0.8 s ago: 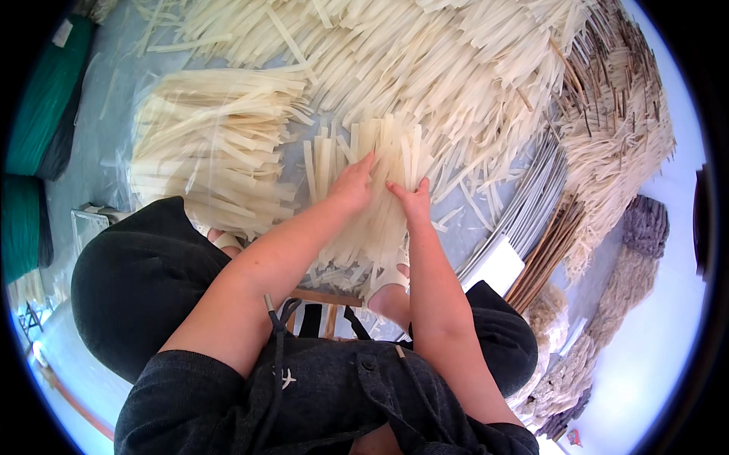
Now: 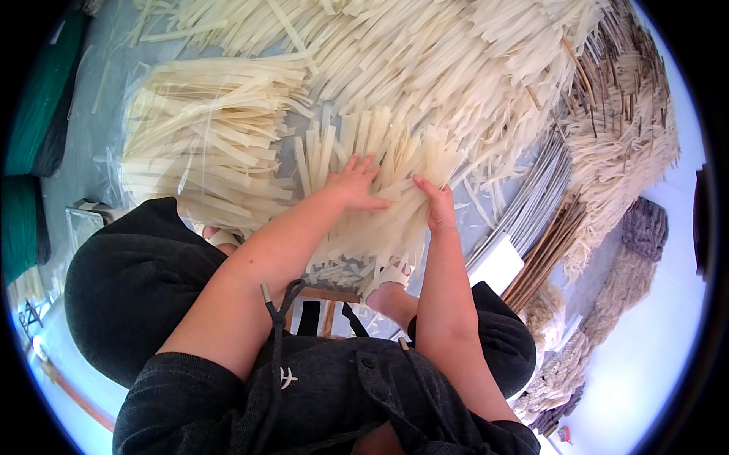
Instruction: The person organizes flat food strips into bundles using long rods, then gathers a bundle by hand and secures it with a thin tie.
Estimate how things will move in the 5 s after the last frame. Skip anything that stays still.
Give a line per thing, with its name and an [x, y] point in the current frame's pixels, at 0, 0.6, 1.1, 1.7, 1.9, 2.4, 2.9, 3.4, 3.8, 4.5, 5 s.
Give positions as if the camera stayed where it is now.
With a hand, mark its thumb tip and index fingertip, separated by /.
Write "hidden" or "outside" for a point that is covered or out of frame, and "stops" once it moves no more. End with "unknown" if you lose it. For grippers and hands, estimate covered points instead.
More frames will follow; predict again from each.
bundle of flat cream strips: [408, 200] [395, 196] [421, 190] [471, 214] [434, 221] [337, 282] [365, 310] [287, 254] [356, 187] [247, 145] [265, 152]
clear plastic bag of strips: [180, 139] [180, 139] [180, 139] [180, 139] [180, 139] [180, 139] [180, 139] [180, 139] [175, 138] [166, 137] [143, 131]
left hand: [381, 207]/[379, 167] [401, 149]/[398, 141] [382, 170]/[375, 161] [397, 157]/[402, 150] [474, 178]/[457, 140] [380, 221]/[377, 173] [415, 256]/[412, 195] [252, 175]/[259, 147] [173, 99]/[188, 61] [193, 145]/[195, 142] [162, 139]/[168, 133]
right hand: [416, 179]/[421, 171] [393, 181]/[397, 167] [420, 172]/[434, 154] [487, 180]/[487, 155] [437, 185]/[444, 145] [306, 309]/[416, 191] [411, 242]/[446, 111] [275, 286]/[289, 184] [330, 208]/[364, 105] [283, 195]/[282, 127] [212, 154]/[190, 126]

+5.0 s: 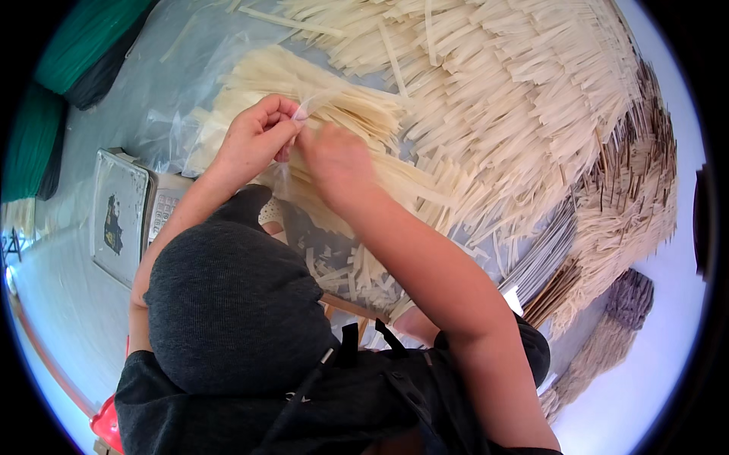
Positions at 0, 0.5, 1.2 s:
clear plastic bag of strips: [260, 105] [274, 111] [252, 123]
left hand: [297, 124]/[301, 120] [303, 141]/[301, 141] [216, 90]/[216, 87]
right hand: [324, 157]/[307, 121] [423, 167]/[441, 157] [403, 170]/[405, 167]

